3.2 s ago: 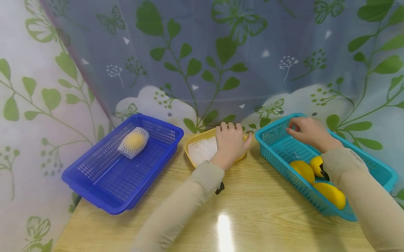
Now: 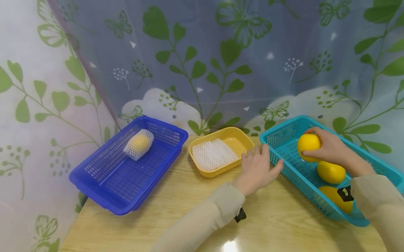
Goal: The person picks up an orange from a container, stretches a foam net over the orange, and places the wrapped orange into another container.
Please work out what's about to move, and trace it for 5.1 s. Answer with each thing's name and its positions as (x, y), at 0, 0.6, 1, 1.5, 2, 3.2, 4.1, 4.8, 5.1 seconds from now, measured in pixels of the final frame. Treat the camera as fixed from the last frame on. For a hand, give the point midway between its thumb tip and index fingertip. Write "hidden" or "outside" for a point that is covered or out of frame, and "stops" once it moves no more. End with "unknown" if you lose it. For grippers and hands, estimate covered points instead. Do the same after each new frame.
yellow-orange citrus fruit: (309, 147) (296, 141) (283, 150) (265, 169) (252, 178) (233, 201) (235, 207) stops
left hand: (270, 157) (259, 162) (245, 178) (234, 188) (228, 191) (226, 186) (240, 202) stops
right hand: (298, 141) (285, 139) (272, 146) (255, 166) (243, 174) (228, 192) (233, 190) stops

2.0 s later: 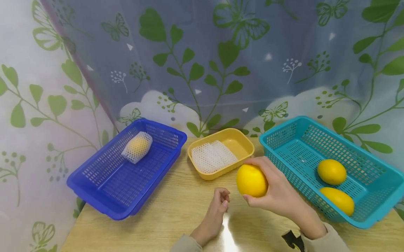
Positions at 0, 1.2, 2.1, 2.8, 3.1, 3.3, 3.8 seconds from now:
yellow-orange citrus fruit: (252, 181) (233, 203) (235, 210) (233, 210) stops
left hand: (228, 193) (226, 188) (240, 205) (240, 205) (239, 206) (238, 205) (238, 201)
right hand: (242, 177) (228, 195) (233, 192) (237, 195) (236, 194) (236, 194) (237, 177)

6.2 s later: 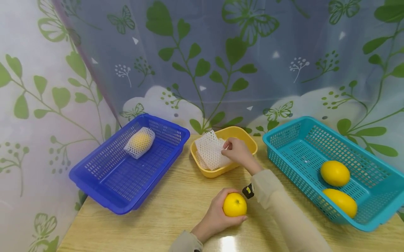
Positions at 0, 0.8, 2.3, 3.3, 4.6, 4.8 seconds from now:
white foam net sleeve: (212, 150) (221, 143) (230, 161) (236, 192) (230, 208) (233, 205)
left hand: (241, 200) (240, 199) (222, 174) (223, 175) (229, 180) (227, 180)
right hand: (223, 149) (233, 144) (245, 171) (237, 182) (236, 177) (239, 175)

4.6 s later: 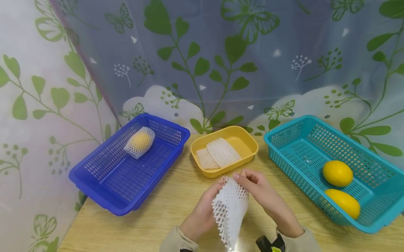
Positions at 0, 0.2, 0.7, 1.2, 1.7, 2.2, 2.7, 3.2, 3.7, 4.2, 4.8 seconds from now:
white foam net sleeve: (230, 210) (233, 207) (234, 206) (238, 204) (238, 202) (237, 204) (235, 206) (237, 207) stops
left hand: (229, 181) (227, 181) (223, 179) (224, 180) (223, 182) (221, 185) (220, 187) (221, 187) (220, 187) (226, 188) (239, 202)
right hand: (237, 178) (239, 176) (235, 181) (242, 181) (243, 179) (241, 183) (239, 185) (240, 188) stops

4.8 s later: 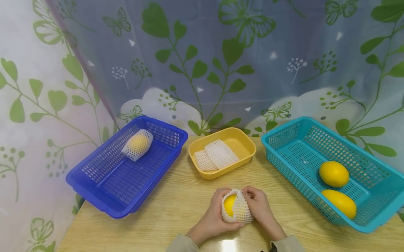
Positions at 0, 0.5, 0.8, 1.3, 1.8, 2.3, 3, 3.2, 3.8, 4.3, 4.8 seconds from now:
yellow-orange citrus fruit: (235, 207) (232, 206) (226, 202) (223, 199) (222, 198) (224, 199) (224, 198) (225, 199) (226, 197) (231, 196) (232, 192)
white foam net sleeve: (238, 207) (235, 206) (230, 202) (226, 199) (224, 199) (226, 201) (226, 200) (227, 201) (228, 199) (231, 199) (232, 194)
left hand: (237, 203) (234, 201) (230, 197) (225, 191) (221, 186) (224, 194) (221, 190) (220, 193) (222, 189) stops

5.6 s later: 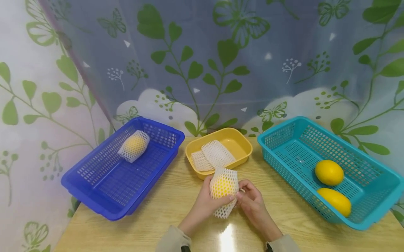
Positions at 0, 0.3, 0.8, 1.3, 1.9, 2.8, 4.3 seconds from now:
yellow-orange citrus fruit: (223, 189) (218, 184) (194, 167) (159, 152) (149, 143) (156, 150) hidden
white foam net sleeve: (224, 192) (219, 188) (195, 171) (160, 155) (150, 145) (157, 152) hidden
left hand: (224, 182) (221, 178) (199, 163) (164, 148) (152, 140) (159, 146) (179, 132)
right hand: (236, 187) (237, 182) (223, 171) (199, 158) (173, 153) (169, 158) (197, 145)

